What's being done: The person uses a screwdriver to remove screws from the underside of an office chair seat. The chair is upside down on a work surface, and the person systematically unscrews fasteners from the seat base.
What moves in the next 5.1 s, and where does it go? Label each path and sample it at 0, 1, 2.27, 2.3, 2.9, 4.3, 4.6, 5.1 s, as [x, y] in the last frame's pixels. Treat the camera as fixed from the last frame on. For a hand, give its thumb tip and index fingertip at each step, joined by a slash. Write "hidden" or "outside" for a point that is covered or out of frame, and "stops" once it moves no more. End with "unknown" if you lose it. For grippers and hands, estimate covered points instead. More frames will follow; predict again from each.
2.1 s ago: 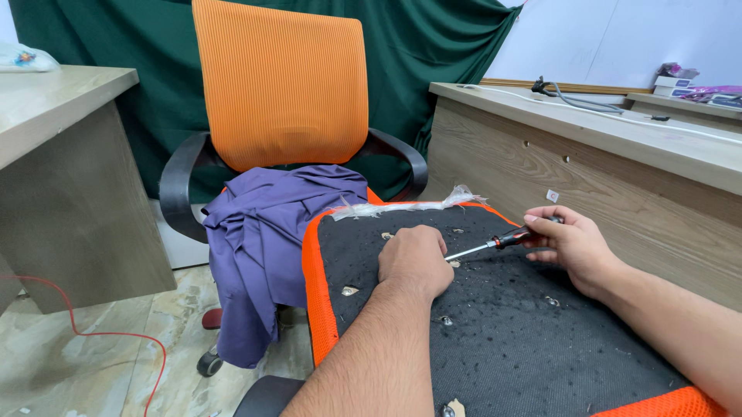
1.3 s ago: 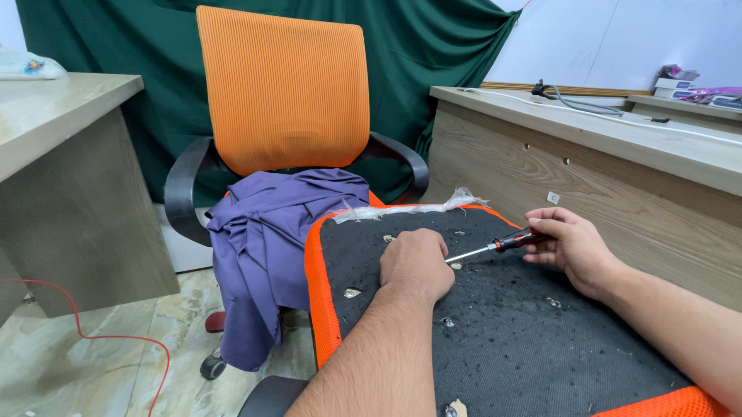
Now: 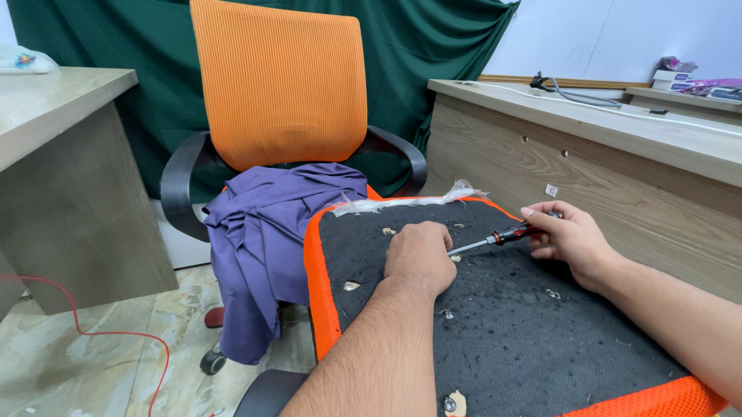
black and red screwdriver: [506, 236] [502, 235] [498, 235] [498, 237] [497, 237] [494, 243] stops
left hand: [442, 264]/[448, 248] [440, 266]/[445, 251] [435, 265]/[431, 234] [435, 265]/[431, 235] [423, 258]/[428, 244] [420, 257]/[425, 248] [420, 257]/[421, 250] [423, 257]/[427, 248]
right hand: [528, 213]/[528, 216] [523, 210]/[526, 221] [522, 215]/[520, 217] [521, 216]/[519, 217] [528, 222]/[527, 221] [525, 221]/[522, 237] [521, 226]/[517, 236] [531, 230]/[524, 229]

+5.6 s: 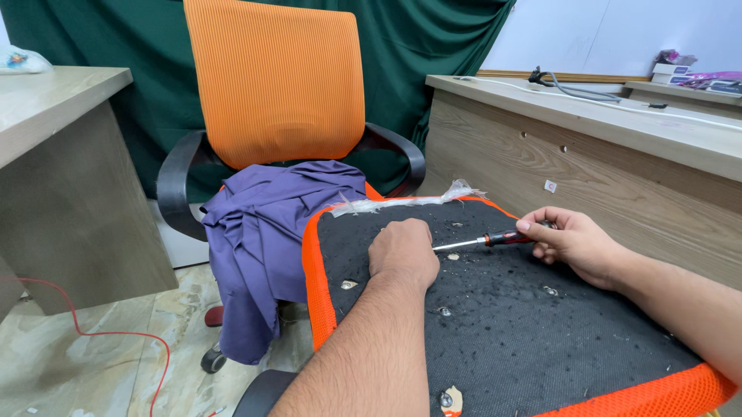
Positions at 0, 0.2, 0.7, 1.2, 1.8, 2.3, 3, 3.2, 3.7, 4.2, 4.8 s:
right hand: [524, 225]/[519, 229] [526, 222]/[521, 227] [524, 235]/[520, 223] [524, 218]/[520, 227] [527, 212]/[521, 227] [533, 212]/[532, 227] [537, 216]/[529, 219] [533, 208]/[534, 233] [533, 212]/[532, 229] [535, 215]/[524, 219] [526, 209]/[534, 235]

